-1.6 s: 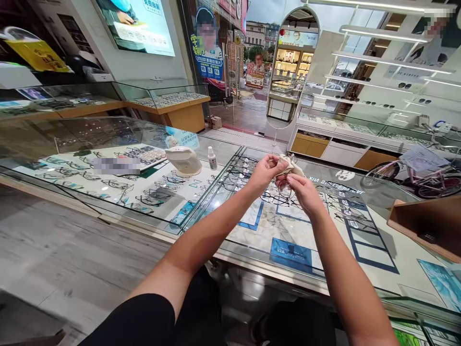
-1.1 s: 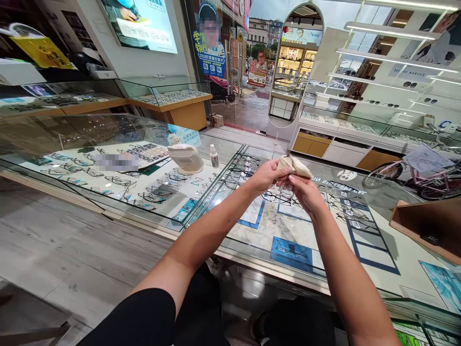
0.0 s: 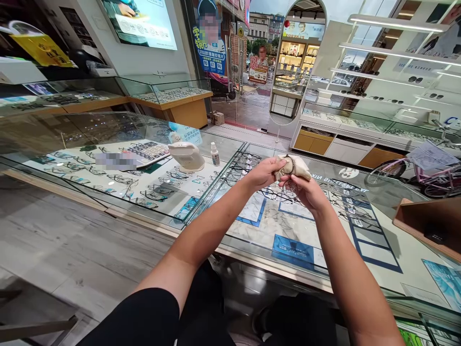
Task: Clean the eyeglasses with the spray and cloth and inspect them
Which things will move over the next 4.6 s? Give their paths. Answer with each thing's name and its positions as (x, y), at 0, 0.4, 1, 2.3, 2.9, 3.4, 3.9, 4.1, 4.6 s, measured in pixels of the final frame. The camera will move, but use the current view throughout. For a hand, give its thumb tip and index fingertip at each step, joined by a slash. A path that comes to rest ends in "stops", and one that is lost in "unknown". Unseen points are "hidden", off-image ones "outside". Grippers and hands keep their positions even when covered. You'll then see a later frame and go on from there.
round thin-framed eyeglasses: (286, 173) (285, 174) (287, 173) (288, 171) (287, 171) (299, 161) (310, 166) (306, 166) (302, 167)
beige cleaning cloth: (294, 167) (294, 169) (296, 167) (296, 165) (295, 166) (290, 161) (297, 179) stops
left hand: (292, 162)/(289, 171) (291, 158)/(290, 168) (296, 166)/(292, 168) (295, 168)/(292, 166) (295, 165)/(290, 166) (283, 147)/(295, 153) (296, 161)/(302, 171) (300, 166)/(304, 177) (304, 175)/(300, 180)
right hand: (289, 176)/(284, 176) (288, 177)/(284, 178) (290, 177)/(286, 178) (293, 174)/(287, 176) (289, 174)/(284, 176) (305, 167)/(295, 169) (316, 162)/(306, 162) (309, 164)/(300, 163) (304, 166)/(295, 166)

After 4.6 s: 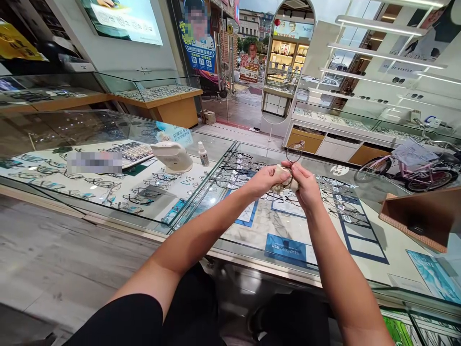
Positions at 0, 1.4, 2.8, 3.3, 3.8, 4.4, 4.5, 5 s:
round thin-framed eyeglasses: (290, 166) (290, 167) (288, 180) (287, 172) (289, 174) (290, 174) (291, 173) (287, 175)
beige cleaning cloth: (284, 178) (284, 180) (278, 205) (281, 193) (285, 195) (281, 194) (281, 193) (280, 178)
left hand: (292, 174)/(289, 179) (293, 172)/(287, 181) (288, 181)/(284, 192) (289, 181)/(286, 185) (296, 189)/(289, 189) (294, 181)/(288, 187) (294, 180)/(288, 188) (280, 159)/(283, 169)
right hand: (292, 166)/(284, 165) (291, 166)/(283, 167) (303, 193)/(296, 193) (290, 172)/(288, 175) (292, 177)/(291, 179) stops

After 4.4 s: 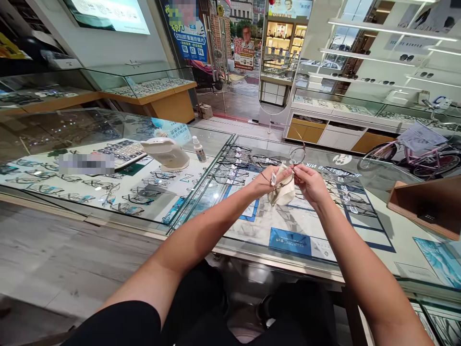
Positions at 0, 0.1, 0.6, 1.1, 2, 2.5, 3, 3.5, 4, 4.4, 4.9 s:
round thin-framed eyeglasses: (292, 166) (293, 165) (288, 167) (285, 175) (284, 180) (284, 177) (284, 175) (299, 162) (319, 157) (324, 156) (329, 152)
beige cleaning cloth: (283, 187) (283, 187) (281, 171) (278, 175) (277, 176) (279, 173) (279, 168) (275, 167) (277, 196) (288, 222) (287, 221)
left hand: (297, 173)/(290, 180) (297, 173)/(290, 181) (281, 150)/(285, 161) (288, 166)/(287, 171) (290, 174)/(285, 172) (287, 167)/(284, 169) (289, 159)/(284, 166) (283, 153)/(279, 158) (297, 193)/(293, 192) (304, 222)/(309, 211) (288, 170)/(281, 169)
right hand: (293, 169)/(292, 171) (294, 168)/(293, 170) (295, 170)/(291, 173) (290, 174)/(287, 179) (286, 177)/(285, 182) (287, 175)/(285, 178) (287, 174)/(285, 178) (304, 165)/(302, 169) (321, 157)/(319, 160) (326, 154)/(324, 157) (332, 152)/(330, 154)

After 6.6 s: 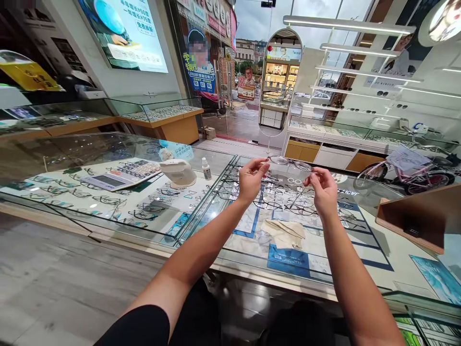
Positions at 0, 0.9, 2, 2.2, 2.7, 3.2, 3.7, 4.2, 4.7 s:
round thin-framed eyeglasses: (290, 162) (319, 120) (316, 124) (307, 121) (304, 121) (307, 124) (306, 126) (304, 125) (295, 124)
left hand: (270, 164)/(267, 162) (282, 118)/(280, 116) (280, 120)/(279, 118) (278, 118)/(274, 119) (271, 119)/(271, 118) (273, 123)/(275, 119) (274, 125)/(276, 122) (273, 124)/(275, 121) (269, 122)/(270, 120)
right hand: (310, 175)/(310, 171) (357, 128)/(354, 127) (345, 135)/(343, 134) (346, 132)/(342, 131) (338, 130)/(336, 127) (335, 130)/(331, 128) (331, 131)/(329, 129) (333, 131)/(329, 129) (328, 131)/(324, 129)

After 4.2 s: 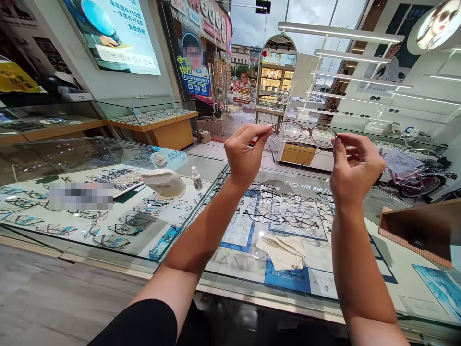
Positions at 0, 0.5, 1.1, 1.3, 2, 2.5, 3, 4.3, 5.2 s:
round thin-framed eyeglasses: (306, 133) (296, 132) (297, 132) (301, 133) (332, 138) (341, 133) (321, 149) (312, 141) (307, 153)
beige cleaning cloth: (283, 252) (283, 252) (283, 252) (283, 252) (291, 259) (302, 246) (277, 161) (295, 167) (289, 170)
left hand: (271, 131)/(273, 128) (267, 128)/(268, 127) (266, 126)/(267, 123) (271, 129)/(270, 128) (297, 249)/(299, 250) (315, 240)/(304, 234) (291, 139)/(278, 155) (284, 140)/(289, 137) (290, 143)/(293, 145)
right hand: (339, 139)/(335, 136) (335, 140)/(330, 138) (329, 143)/(328, 142) (335, 144)/(330, 149) (373, 146)/(380, 150) (392, 146)/(393, 152) (356, 161)/(360, 165) (347, 159)/(349, 159) (334, 164)/(334, 164)

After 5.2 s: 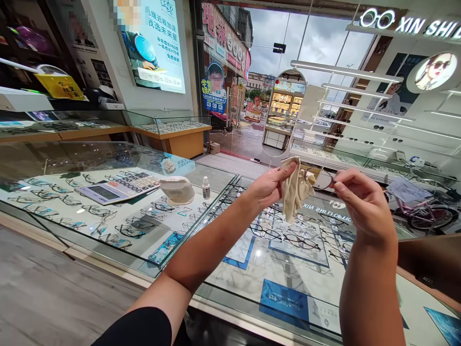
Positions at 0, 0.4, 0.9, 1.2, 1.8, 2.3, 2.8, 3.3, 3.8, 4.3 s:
round thin-framed eyeglasses: (311, 175) (319, 163) (325, 158) (309, 158) (299, 166) (301, 171) (301, 170) (319, 160) (327, 162) (332, 165)
beige cleaning cloth: (294, 188) (300, 188) (303, 189) (306, 192) (299, 190) (296, 194) (299, 196) (303, 258) (296, 288) (296, 273)
left hand: (296, 165)/(299, 166) (293, 165)/(299, 164) (298, 164)/(304, 166) (302, 168)/(307, 170) (305, 174)/(305, 173) (309, 179)/(307, 180) (305, 176)/(308, 181) (311, 262)/(316, 258) (302, 292)/(313, 286) (300, 166)/(293, 156)
right hand: (334, 187)/(334, 187) (353, 173)/(352, 175) (360, 173)/(360, 175) (339, 174)/(339, 175) (310, 181)/(310, 185) (305, 186)/(307, 190) (318, 179)/(318, 184) (352, 173)/(351, 177) (364, 173)/(360, 181) (370, 169)/(366, 179)

